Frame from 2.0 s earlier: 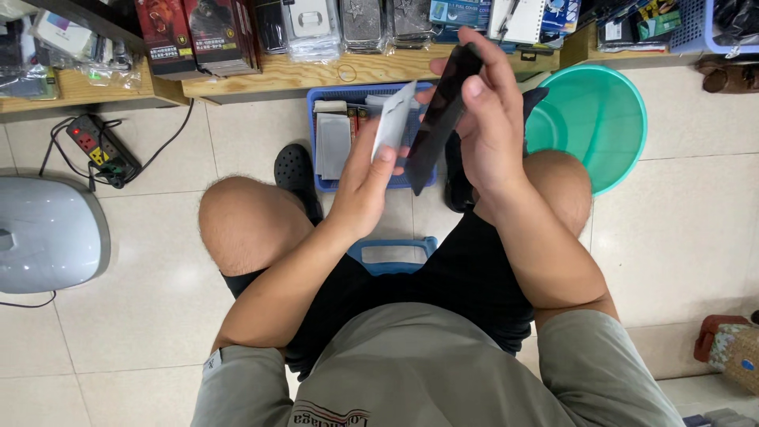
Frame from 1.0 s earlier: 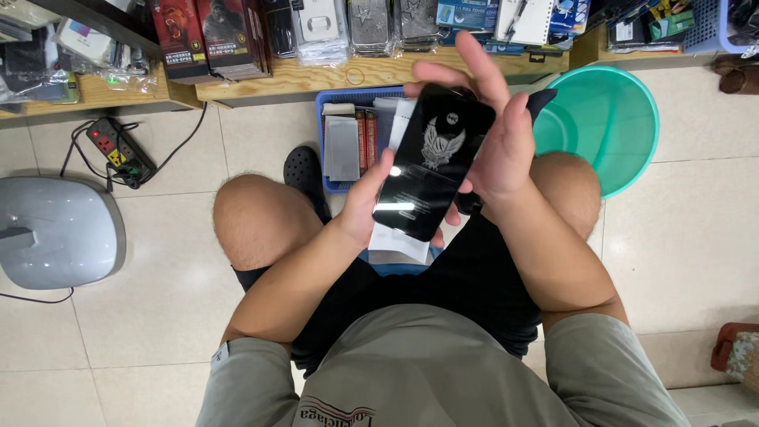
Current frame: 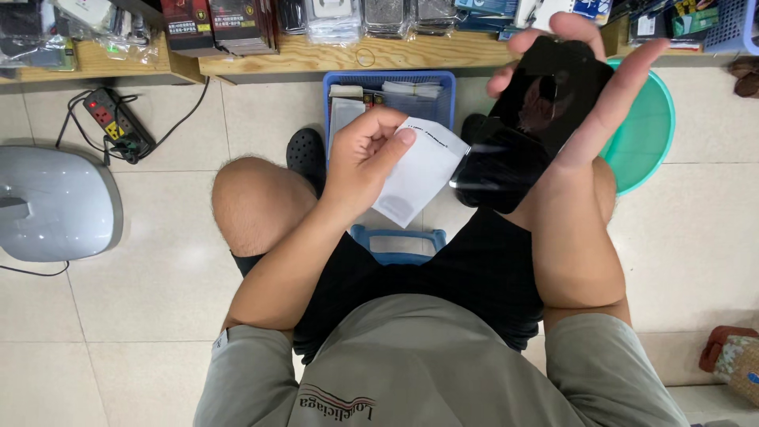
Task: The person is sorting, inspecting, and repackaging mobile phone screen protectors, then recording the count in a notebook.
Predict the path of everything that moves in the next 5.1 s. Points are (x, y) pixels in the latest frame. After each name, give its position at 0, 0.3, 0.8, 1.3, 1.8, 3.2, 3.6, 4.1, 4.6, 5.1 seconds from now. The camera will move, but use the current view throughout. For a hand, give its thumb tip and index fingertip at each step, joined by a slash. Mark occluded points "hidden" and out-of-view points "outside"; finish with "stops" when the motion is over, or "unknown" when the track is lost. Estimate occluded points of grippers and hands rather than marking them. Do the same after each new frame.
black glass screen protector: (531, 125) (555, 111) (545, 115) (542, 119) (540, 121) (524, 112) (530, 110) (521, 111) (504, 113) (496, 112)
white paper sleeve: (420, 172) (423, 174) (423, 168) (439, 191) (440, 201) (438, 202) (440, 203) (438, 200) (436, 192) (433, 196)
left hand: (411, 133)/(406, 138) (421, 142)/(415, 151) (414, 145)/(411, 150) (437, 169)/(436, 171) (441, 176)/(445, 173) (447, 168)/(444, 167) (444, 171)/(443, 160) (445, 165)/(442, 152) (438, 161)/(428, 141) (428, 153)/(421, 130)
right hand: (660, 48)/(558, 28) (695, 51)/(594, 20) (674, 51)/(571, 26) (661, 49)/(567, 27) (657, 52)/(551, 48) (641, 47)/(537, 28) (655, 48)/(514, 46) (627, 58)/(514, 52) (617, 67)/(515, 51) (597, 65)/(489, 73)

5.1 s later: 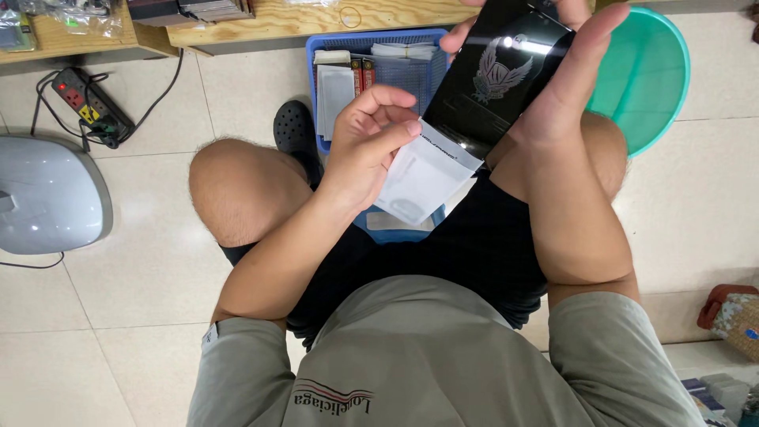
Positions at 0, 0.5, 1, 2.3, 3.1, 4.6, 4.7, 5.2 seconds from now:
black glass screen protector: (495, 78) (431, 93) (396, 73) hidden hidden hidden hidden hidden
white paper sleeve: (427, 176) (407, 161) (379, 137) (394, 124) (349, 84) (349, 109) (349, 106) hidden
stack of white paper sleeves: (334, 95) (334, 95) (334, 95) (334, 95) (334, 95) (334, 95) (330, 64) (355, 77)
left hand: (420, 127)/(411, 102) (388, 103)/(369, 88) (356, 82)/(333, 75) (408, 124)/(400, 100) (333, 56)/(335, 63) (339, 94)/(315, 95) (345, 101)/(325, 97) (356, 90)/(337, 86)
right hand: (617, 15)/(487, 32) (487, 69)/(410, 60) (441, 68)/(421, 49) (411, 95)/(417, 73) (373, 107)/(386, 115) (351, 122)/(360, 115) (352, 119)/(361, 111) (362, 105)/(368, 104)

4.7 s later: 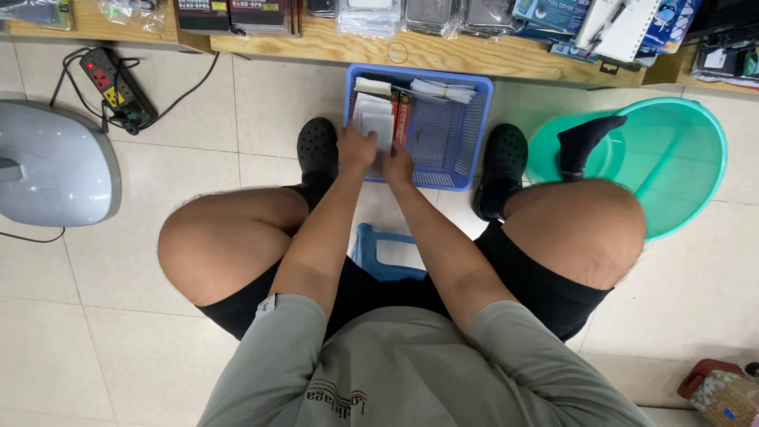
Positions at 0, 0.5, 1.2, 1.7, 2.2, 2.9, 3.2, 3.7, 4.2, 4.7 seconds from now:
stack of white paper sleeves: (370, 114) (393, 128) (425, 246) (441, 202) (458, 168) (454, 196) (463, 198) (433, 227) (376, 294) (508, 228)
left hand: (373, 131)/(353, 122) (387, 127)/(367, 116) (399, 189)/(452, 113) (435, 156)/(435, 86) (443, 155)/(448, 123) (443, 170)/(444, 147) (402, 157)/(424, 159) (440, 203)/(463, 147) (370, 268)/(386, 179) (348, 114)/(390, 84)
right hand: (376, 149)/(386, 141) (389, 139)/(395, 138) (449, 209)/(427, 179) (451, 186)/(458, 182) (491, 150)/(487, 161) (493, 164)/(495, 169) (516, 160)/(516, 163) (462, 183)/(459, 178) (426, 233)/(407, 211) (499, 215)/(491, 179)

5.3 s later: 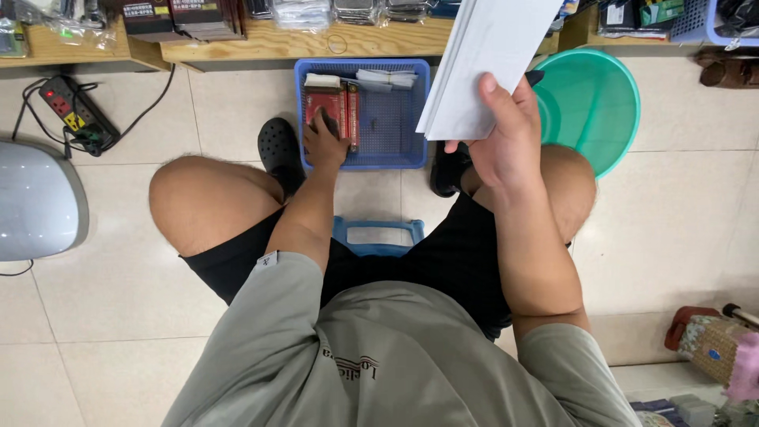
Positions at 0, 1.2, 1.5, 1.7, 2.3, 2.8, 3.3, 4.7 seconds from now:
stack of white paper sleeves: (489, 59) (467, 58) (443, 66) (444, 81) (491, 47) (465, 70) (552, 52) (385, 140)
red gorilla-print box: (323, 115) (371, 131) (333, 124) (347, 130) (368, 154) (351, 170) (366, 166) (371, 176)
left hand: (349, 140)/(319, 109) (395, 75)/outside (370, 99)/outside (377, 124)/(362, 35) (377, 143)/(353, 82) (366, 137)/(314, 108) (390, 147)/(366, 99) (391, 150)/(367, 111)
right hand: (487, 80)/(478, 66) (478, 96)/(469, 52) (454, 100)/(443, 76) (456, 114)/(446, 88) (517, 76)/(494, 69) (494, 83)/(453, 74) (550, 86)/(561, 52) (424, 125)/(438, 91)

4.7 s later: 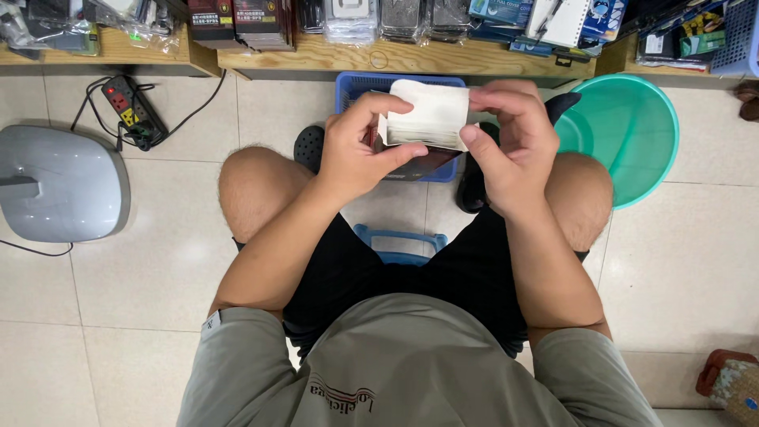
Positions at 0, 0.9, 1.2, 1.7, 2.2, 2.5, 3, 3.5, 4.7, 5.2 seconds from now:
red gorilla-print box: (420, 154) (402, 169) (403, 168) (406, 172) (407, 173) (405, 171) (406, 172) (409, 172) (413, 179) (413, 181)
left hand: (428, 148)/(409, 108) (378, 113)/(375, 120) (388, 118)/(354, 78) (395, 115)/(396, 106) (397, 114)/(399, 101) (396, 111)/(404, 104) (400, 113)/(404, 104) (404, 116)/(414, 105) (374, 121)/(419, 93) (371, 121)/(421, 100)
right hand: (463, 123)/(479, 91) (434, 142)/(450, 111) (429, 141)/(460, 101) (438, 139)/(461, 93) (435, 139)/(441, 98) (437, 136)/(440, 96) (430, 135)/(442, 103) (435, 133)/(444, 109) (441, 133)/(449, 89) (441, 137)/(450, 92)

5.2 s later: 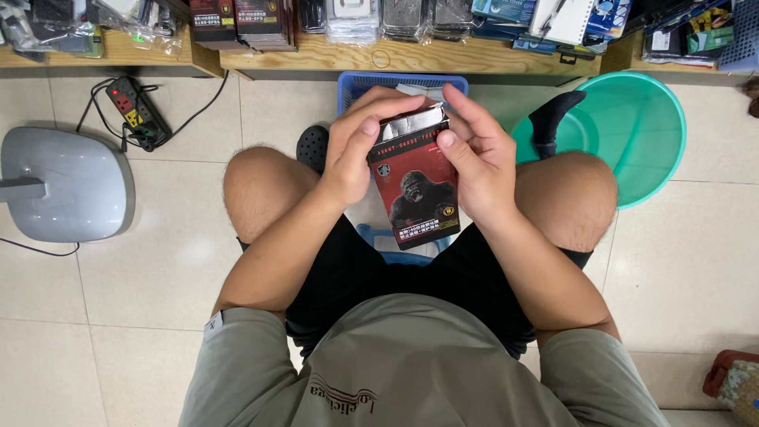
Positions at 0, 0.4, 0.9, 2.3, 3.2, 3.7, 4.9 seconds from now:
red gorilla-print box: (414, 181) (406, 182) (396, 154) (407, 151) (418, 150) (407, 155) (401, 94)
left hand: (370, 122)/(421, 100) (355, 130)/(414, 122) (357, 133)/(384, 113) (364, 142)/(386, 115) (371, 153)/(400, 124) (394, 136)/(410, 85) (371, 82)/(374, 51)
right hand: (442, 137)/(450, 92) (436, 140)/(450, 134) (369, 200)/(426, 109) (381, 190)/(445, 109) (389, 192)/(459, 106) (408, 179)/(442, 90) (427, 130)/(441, 81)

